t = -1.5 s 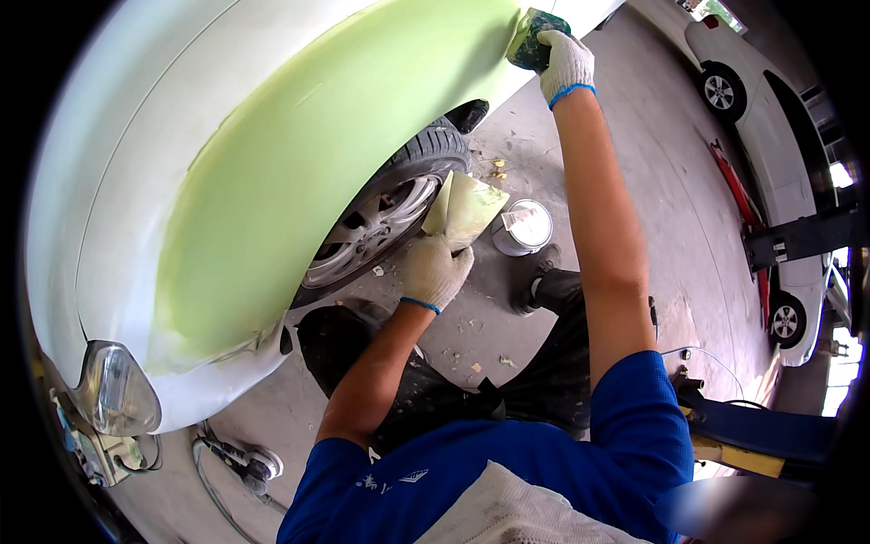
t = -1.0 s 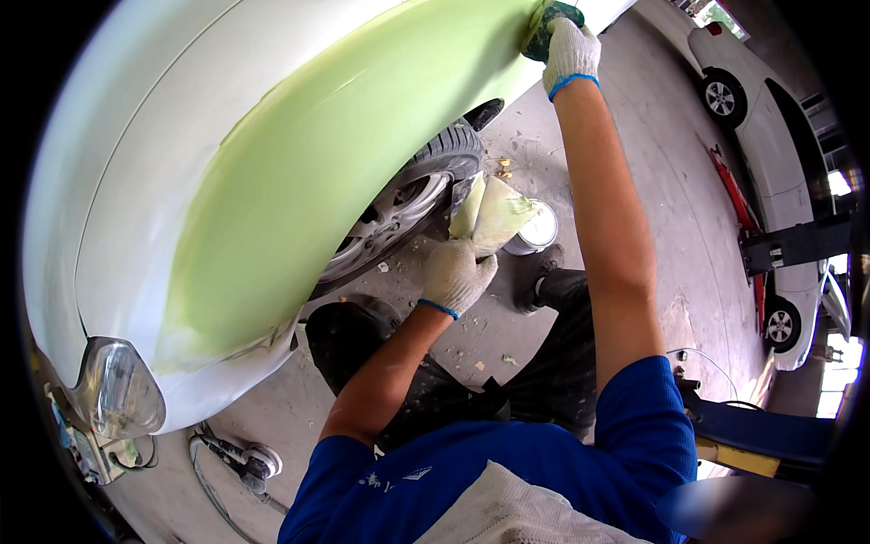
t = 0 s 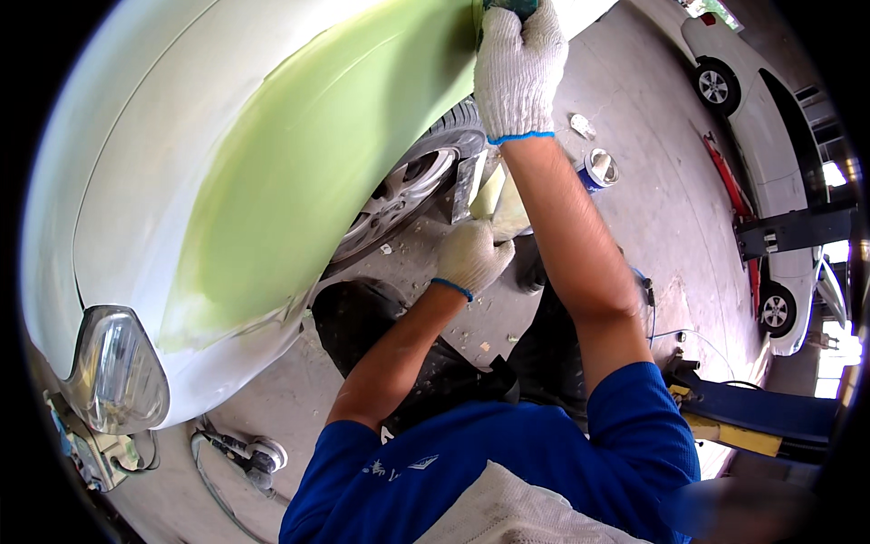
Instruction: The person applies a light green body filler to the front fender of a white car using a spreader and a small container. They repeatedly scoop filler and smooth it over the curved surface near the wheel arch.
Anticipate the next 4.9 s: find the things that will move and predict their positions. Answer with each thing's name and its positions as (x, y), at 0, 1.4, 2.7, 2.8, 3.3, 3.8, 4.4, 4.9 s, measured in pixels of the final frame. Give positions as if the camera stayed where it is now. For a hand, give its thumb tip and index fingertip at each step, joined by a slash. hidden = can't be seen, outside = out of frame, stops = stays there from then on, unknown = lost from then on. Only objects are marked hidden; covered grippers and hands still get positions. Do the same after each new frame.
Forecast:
dark green plastic spreader: (508, 5) (195, 343) (543, 24) (541, 22) (507, 33) (418, 69) (219, 230) (227, 315)
filler-coated putty knives: (500, 204) (508, 203) (510, 198) (509, 201) (515, 204) (486, 210) (522, 203) (512, 197)
right hand: (506, 20)/(519, 2) (231, 358)/(199, 314) (558, 6)/outside (559, 4)/outside (537, 4)/outside (480, 32)/outside (252, 271)/(217, 198) (274, 322)/(238, 287)

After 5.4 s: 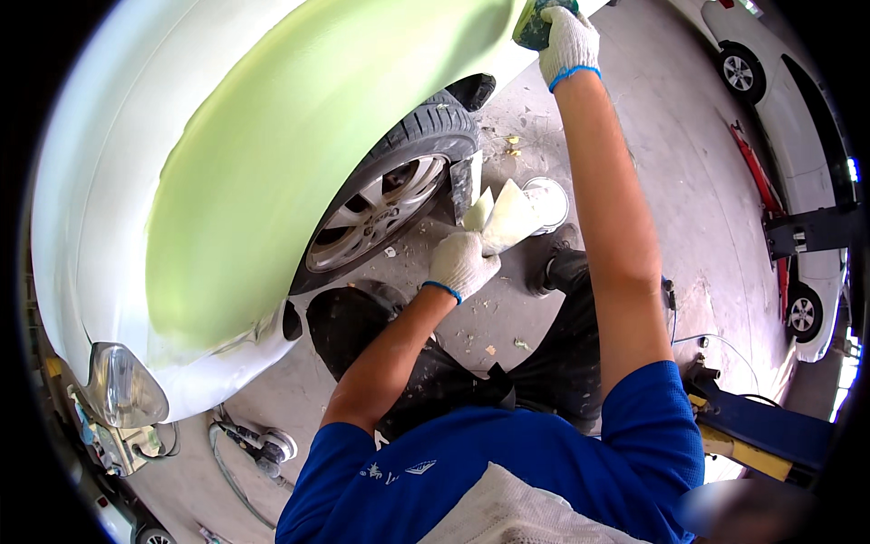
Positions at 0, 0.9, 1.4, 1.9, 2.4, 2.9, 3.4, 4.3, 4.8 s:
dark green plastic spreader: (538, 22) (501, 15) (440, 47) (295, 142) (167, 306) (488, 59) (525, 23) (373, 68) (195, 197)
filler-coated putty knives: (504, 218) (517, 221) (509, 226) (535, 219) (516, 228) (506, 222) (510, 231) (493, 235) (518, 239)
left hand: (493, 254)/(481, 250) (499, 261)/(487, 255) (501, 267)/(491, 258) (508, 264)/(497, 256) (494, 270)/(482, 261) (491, 261)/(481, 253) (494, 266)/(482, 259) (508, 271)/(500, 263) (500, 279)/(489, 268)
right hand: (548, 18)/(544, 8) outside (458, 4)/outside (289, 101)/(290, 55) (191, 328)/(157, 283) (487, 57)/(476, 32) (535, 5)/outside (417, 18)/outside (216, 227)/(190, 179)

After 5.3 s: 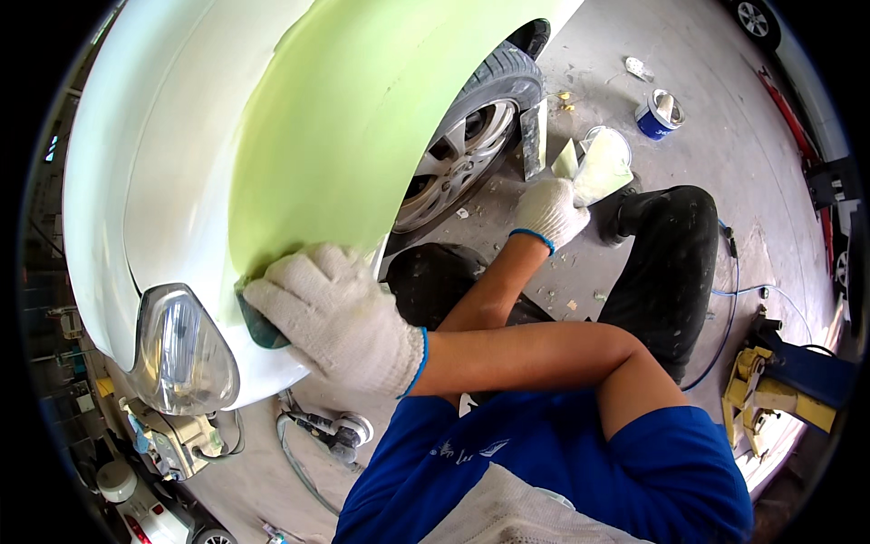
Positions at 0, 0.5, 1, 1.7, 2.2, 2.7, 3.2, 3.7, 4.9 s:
dark green plastic spreader: (261, 316) (580, 0) outside (343, 221) (624, 155) (684, 149) outside outside (656, 124)
filler-coated putty knives: (595, 169) (587, 176) (587, 178) (591, 172) (559, 146) (596, 144) (581, 130) (570, 138) (590, 137)
left hand: (582, 209)/(568, 201) (576, 211)/(559, 205) (576, 213)/(559, 206) (572, 212)/(557, 204) (577, 190)/(558, 191) (611, 189)/(600, 178) (602, 173)/(588, 172) (591, 176)/(580, 173) (607, 178)/(593, 176)
right hand: (290, 332)/(256, 287) outside outside (384, 227)/(330, 197) (628, 179)/(607, 136) (685, 162)/(672, 135) outside outside (663, 130)/(646, 105)

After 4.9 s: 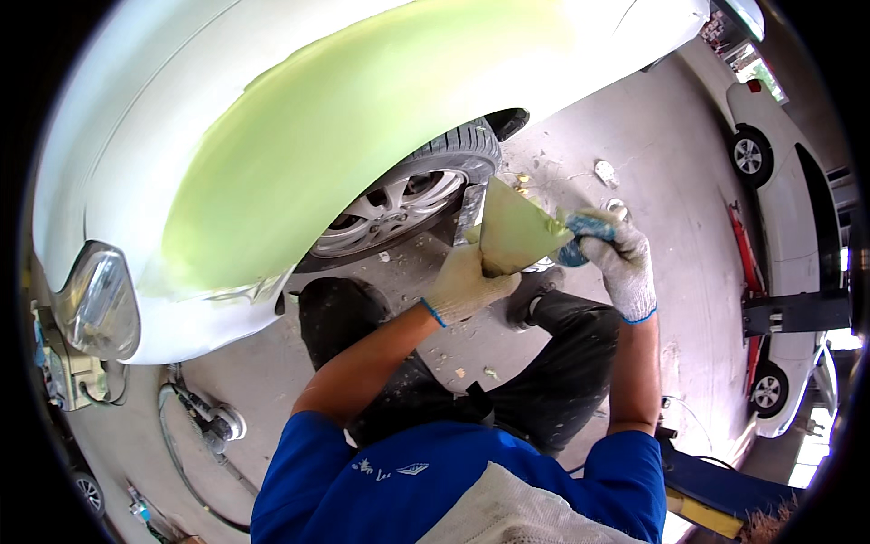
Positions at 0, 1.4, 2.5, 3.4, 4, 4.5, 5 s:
dark green plastic spreader: (580, 238) (592, 262) (606, 228) (580, 244) (590, 238) stops
filler-coated putty knives: (515, 231) (493, 255) (537, 228) (522, 226) (527, 236) (525, 229) (535, 235)
left hand: (516, 273)/(505, 266) (504, 301)/(499, 294) (528, 270)/(521, 256) (518, 276)/(508, 264) stops
right hand: (585, 245)/(577, 218) (601, 268)/(591, 241) (609, 237)/(604, 215) (585, 246)/(574, 228) (594, 244)/(587, 226) stops

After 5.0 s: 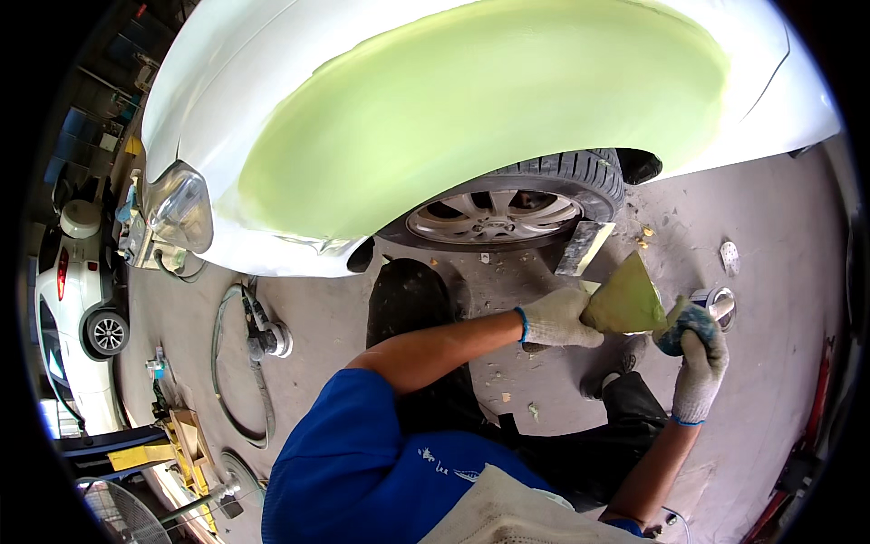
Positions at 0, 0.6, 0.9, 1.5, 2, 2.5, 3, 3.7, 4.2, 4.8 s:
dark green plastic spreader: (682, 326) (685, 323) (676, 325) (684, 317) (691, 306) (703, 262) (723, 112) (731, 109) (704, 99) (656, 92)
filler-coated putty knives: (625, 299) (628, 297) (627, 284) (613, 275) (605, 249) (602, 241) (612, 271) (598, 291) (597, 313) (571, 337)
left hand: (595, 338)/(589, 323) (595, 335)/(593, 316) (599, 330)/(589, 320) (596, 324)/(590, 316) (598, 297)/(590, 287) (586, 285)/(570, 274) (587, 307)/(572, 295) (570, 324)/(561, 311) (563, 340)/(554, 326) (539, 352)/(541, 340)
right hand: (685, 335)/(686, 312) (686, 329)/(684, 308) (678, 329)/(675, 308) (687, 320)/(688, 301) (687, 326)/(698, 295) (696, 272)/(703, 244) (723, 100)/(723, 91) (730, 93)/(731, 84) (712, 89)/(719, 77) (662, 96)/(682, 81)

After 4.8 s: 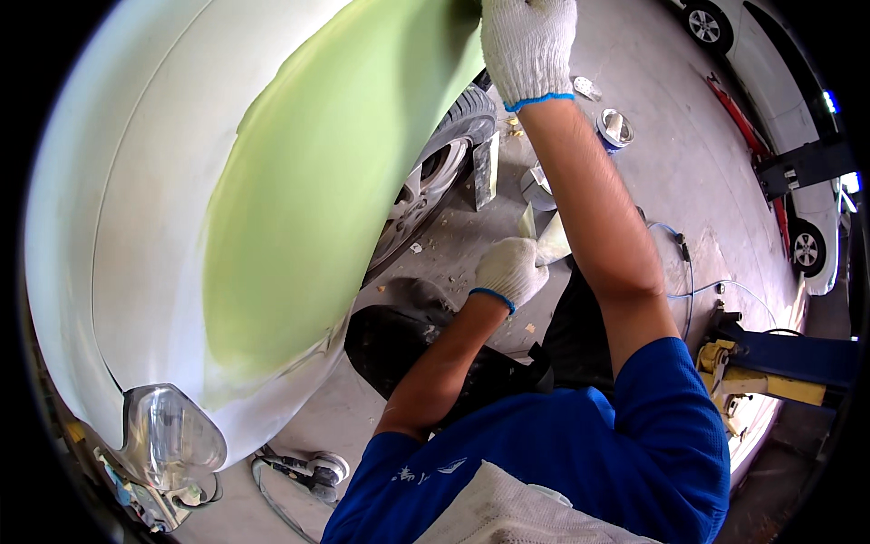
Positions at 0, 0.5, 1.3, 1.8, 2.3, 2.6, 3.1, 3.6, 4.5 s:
dark green plastic spreader: (495, 3) (462, 32) (250, 276) (267, 388) (545, 0) outside hidden hidden (247, 303)
filler-coated putty knives: (548, 235) (580, 211) (567, 238) (549, 230) (543, 229) (546, 231) (546, 240) (543, 258) (565, 244)
left hand: (537, 266)/(529, 258) (550, 260)/(547, 240) (538, 272)/(531, 264) (528, 261)/(517, 255) (527, 262)/(515, 255) (529, 267)/(517, 259) (530, 274)/(515, 265) (533, 274)/(525, 267) (533, 273)/(531, 266)
right hand: (497, 5)/outside (440, 53)/(452, 15) (271, 293)/(238, 229) (308, 374)/(267, 330) outside outside outside (469, 13)/outside (271, 318)/(228, 263)

